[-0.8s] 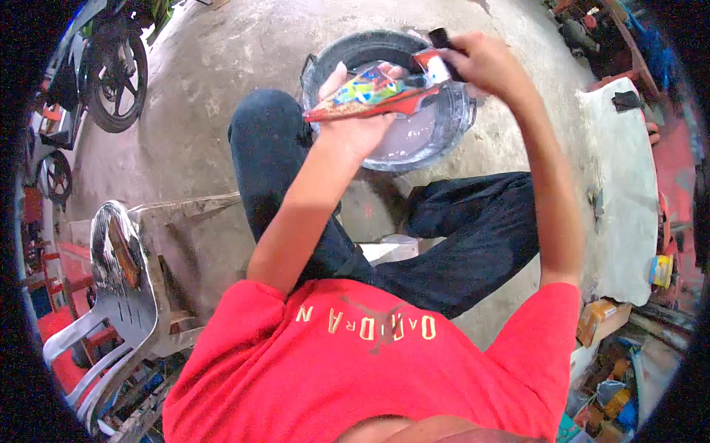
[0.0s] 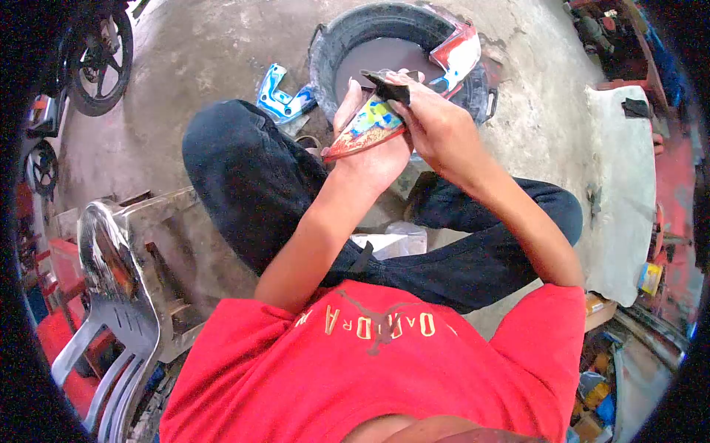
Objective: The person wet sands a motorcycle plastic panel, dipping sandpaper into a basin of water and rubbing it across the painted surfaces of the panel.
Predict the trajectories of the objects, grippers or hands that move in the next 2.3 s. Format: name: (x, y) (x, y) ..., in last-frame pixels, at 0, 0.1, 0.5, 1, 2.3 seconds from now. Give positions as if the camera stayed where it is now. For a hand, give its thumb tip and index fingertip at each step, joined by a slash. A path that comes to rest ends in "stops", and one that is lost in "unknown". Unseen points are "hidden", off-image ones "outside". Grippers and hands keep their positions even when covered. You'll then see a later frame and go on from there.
red and white motorcycle panel with colorful decals: (397, 111) (410, 103) (402, 107) (416, 102) (403, 113)
dark gray sandpaper piece: (387, 87) (341, 141) (359, 98) (348, 111) (385, 100)
right hand: (398, 128)/(380, 92) (374, 174)/(354, 138) (390, 127)/(372, 93) (389, 133)/(372, 102) (396, 146)/(386, 113)

